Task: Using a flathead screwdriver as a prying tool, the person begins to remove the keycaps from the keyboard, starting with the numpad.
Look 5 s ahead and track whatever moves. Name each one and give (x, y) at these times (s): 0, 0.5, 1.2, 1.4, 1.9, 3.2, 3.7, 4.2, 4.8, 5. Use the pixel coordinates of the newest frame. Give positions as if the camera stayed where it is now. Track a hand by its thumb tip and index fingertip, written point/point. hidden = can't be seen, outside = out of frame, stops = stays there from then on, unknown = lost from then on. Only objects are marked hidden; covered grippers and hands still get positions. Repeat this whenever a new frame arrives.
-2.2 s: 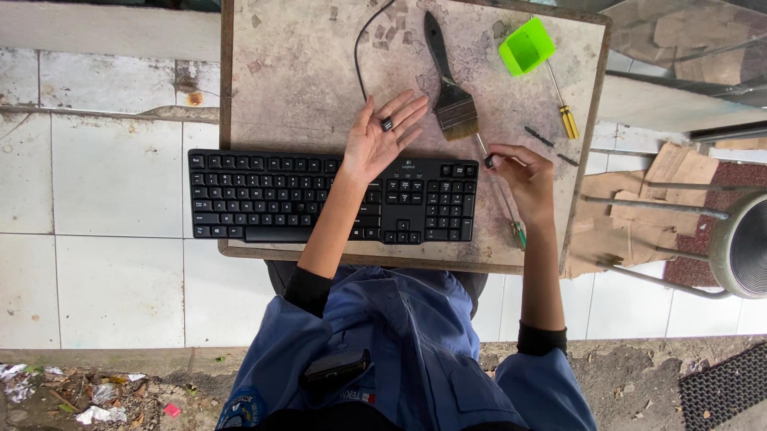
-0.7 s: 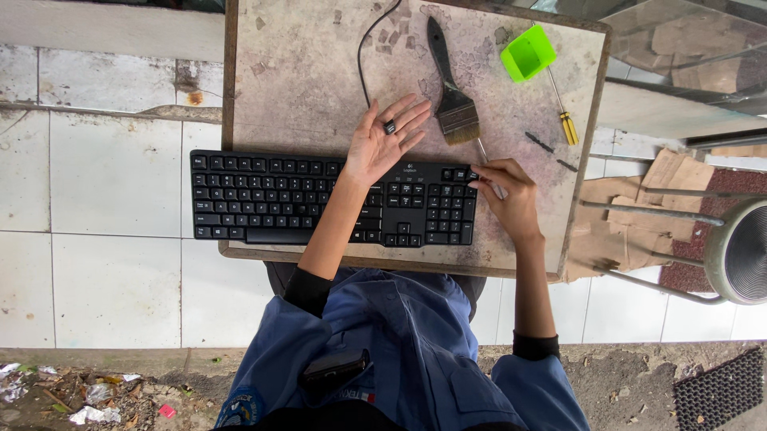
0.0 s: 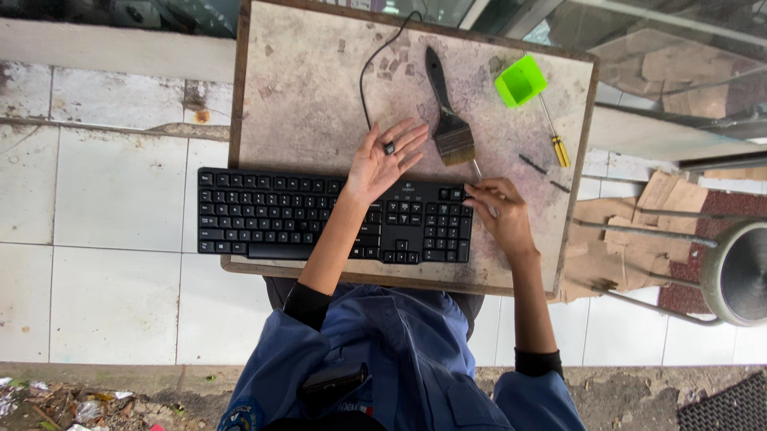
small black keycap: (389, 148) (390, 149) (391, 148) (398, 148) (418, 146) (442, 187) stops
left hand: (375, 128)/(412, 123) (376, 127)/(413, 124) (376, 127)/(415, 126) (384, 127)/(415, 128) (419, 158)/(424, 138) (438, 191)/(438, 172) (429, 171)/(437, 163) stops
right hand: (467, 205)/(468, 194) (469, 206)/(469, 193) (409, 156)/(408, 135) (386, 156)/(380, 145) (426, 146)/(428, 142) (436, 194)/(434, 184) (439, 203)/(439, 199) stops

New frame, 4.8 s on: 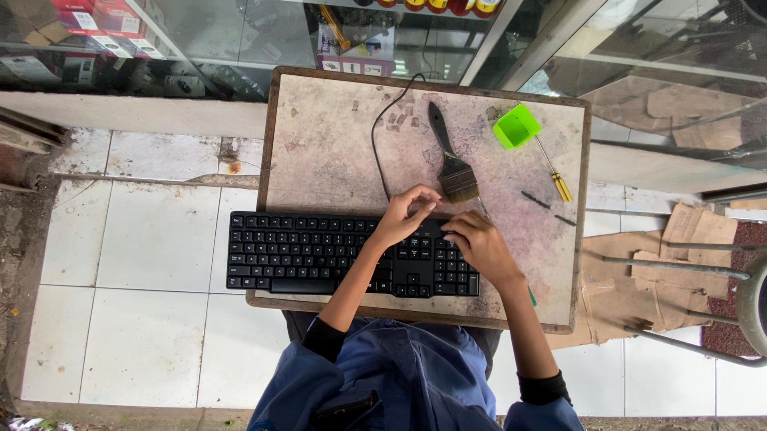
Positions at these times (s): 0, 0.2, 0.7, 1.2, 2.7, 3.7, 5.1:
green-handled screwdriver: (530, 291) (530, 291) hidden hidden hidden hidden (506, 317)
left hand: (435, 208)/(443, 203) (433, 208)/(441, 203) (434, 209)/(440, 204) (433, 208)/(441, 204) (457, 232)/(449, 221) (440, 217)/(447, 214) (446, 296)/(447, 275)
right hand: (443, 240)/(443, 234) (447, 239)/(445, 233) (450, 237)/(448, 230) (448, 241)/(447, 237) (455, 237)/(454, 220) (449, 241)/(452, 224) (527, 379)/(528, 354)

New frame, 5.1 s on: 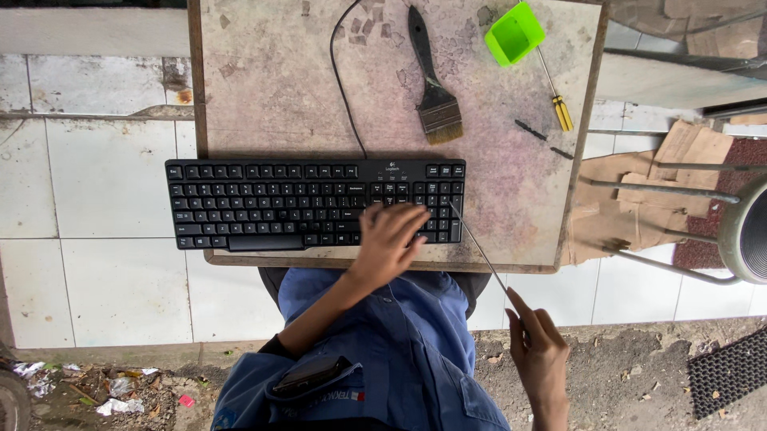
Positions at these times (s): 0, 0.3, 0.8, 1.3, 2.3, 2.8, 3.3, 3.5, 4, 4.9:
green-handled screwdriver: (491, 268) (494, 268) (491, 268) (488, 266) (482, 270) (481, 265) (480, 270) (481, 270) (477, 264) (461, 267)
left hand: (427, 243)/(428, 220) (449, 250)/(458, 221) (448, 250)/(459, 219) (451, 249)/(457, 220) (449, 216)/(470, 190) (438, 217)/(443, 206) (439, 224)/(458, 194) (440, 224)/(457, 194) (426, 202)/(418, 170) (429, 204)/(440, 182)
right hand: (510, 323)/(513, 300) (501, 319)/(510, 302) (506, 323)/(507, 301) (488, 319)/(496, 294) (490, 308)/(484, 317) (500, 314)/(491, 292) (495, 307)/(488, 291) (497, 306)/(488, 291) (498, 310)/(493, 291) (477, 310)/(471, 293)

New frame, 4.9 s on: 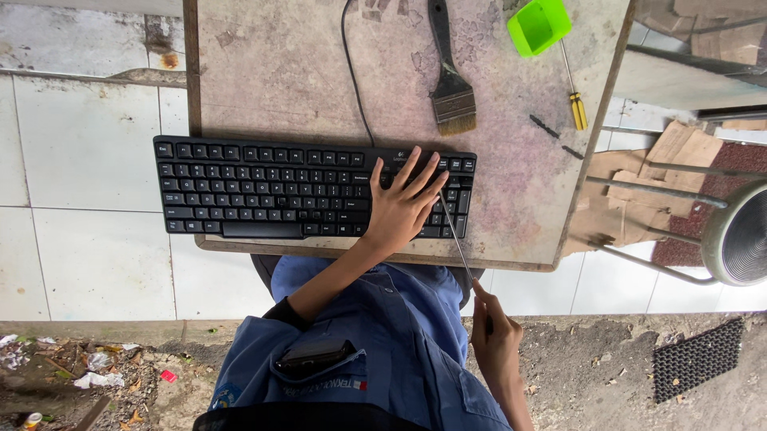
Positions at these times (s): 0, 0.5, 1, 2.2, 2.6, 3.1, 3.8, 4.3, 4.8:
green-handled screwdriver: (466, 266) (469, 264) (464, 263) (493, 270) (490, 185) (515, 226) stops
left hand: (437, 200)/(451, 177) (432, 197)/(447, 175) (423, 197)/(433, 170) (424, 198)/(434, 177) (414, 192)/(422, 173) (416, 191)/(422, 173) (416, 194)/(424, 176) stops
right hand: (479, 309)/(473, 291) (483, 302)/(475, 288) (485, 311)/(478, 293) (516, 312)/(511, 296) (501, 214)/(502, 206) (422, 192)/(427, 167) (438, 182)/(441, 177) (435, 185)/(443, 180) (447, 185)/(455, 184)

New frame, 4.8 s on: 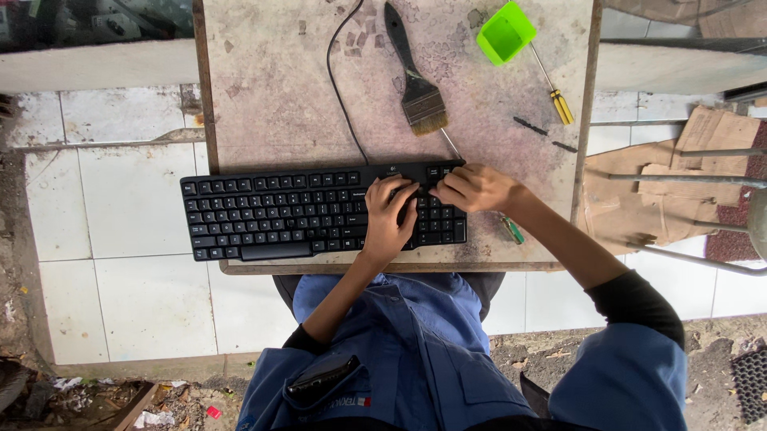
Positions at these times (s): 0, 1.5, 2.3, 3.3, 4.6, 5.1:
lime green plastic cup: (506, 34) (506, 34) (506, 34) (574, 29) (502, 103) (502, 103)
bunch of black keycaps: hidden hidden (441, 208) hidden (524, 123) (462, 130)
left hand: (412, 205)/(420, 191) (402, 225)/(406, 217) (433, 247)/(427, 211) (399, 205)/(405, 196) (402, 205)/(408, 199) (408, 212)/(412, 203)
right hand: (438, 193)/(446, 192) (440, 186)/(456, 195) (444, 178)/(446, 205) (589, 52)/(589, 74) (513, 107)/(518, 125) (485, 112)/(471, 109)

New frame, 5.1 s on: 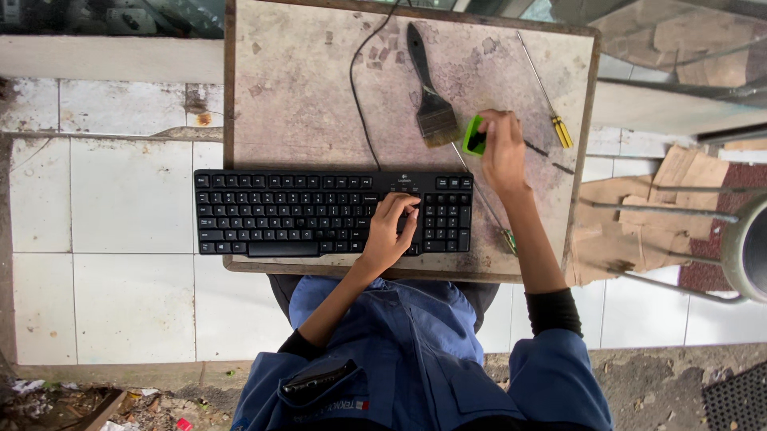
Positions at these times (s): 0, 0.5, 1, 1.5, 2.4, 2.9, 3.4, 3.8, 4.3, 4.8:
green-handled screwdriver: (487, 202) (487, 202) (531, 200) (553, 250) (543, 243) (521, 268) (540, 237) (533, 243) (545, 240) (545, 252)
bunch of black keycaps: (478, 140) (506, 127) stops
long black keycap: (465, 217) (465, 217) (465, 217) (465, 217) (465, 217) (464, 217) (464, 215) (465, 215) (453, 193) (511, 123)
left hand: (416, 216)/(421, 209) (420, 218)/(428, 206) (451, 234)/(464, 208) (454, 235)/(469, 211) (472, 230)/(479, 198) (471, 227)/(476, 204) (471, 228)/(469, 214) (473, 228)/(472, 207) (455, 205)/(445, 181) (512, 150)/(518, 113)
right hand: (495, 128)/(482, 125) (496, 214)/(507, 200) (539, 221)/(534, 204) (545, 257)/(534, 257) (529, 252)/(522, 252) (515, 273)/(512, 284) (530, 243)/(514, 237) (520, 249)/(512, 246) (539, 248)/(531, 249) (536, 261)/(531, 255)

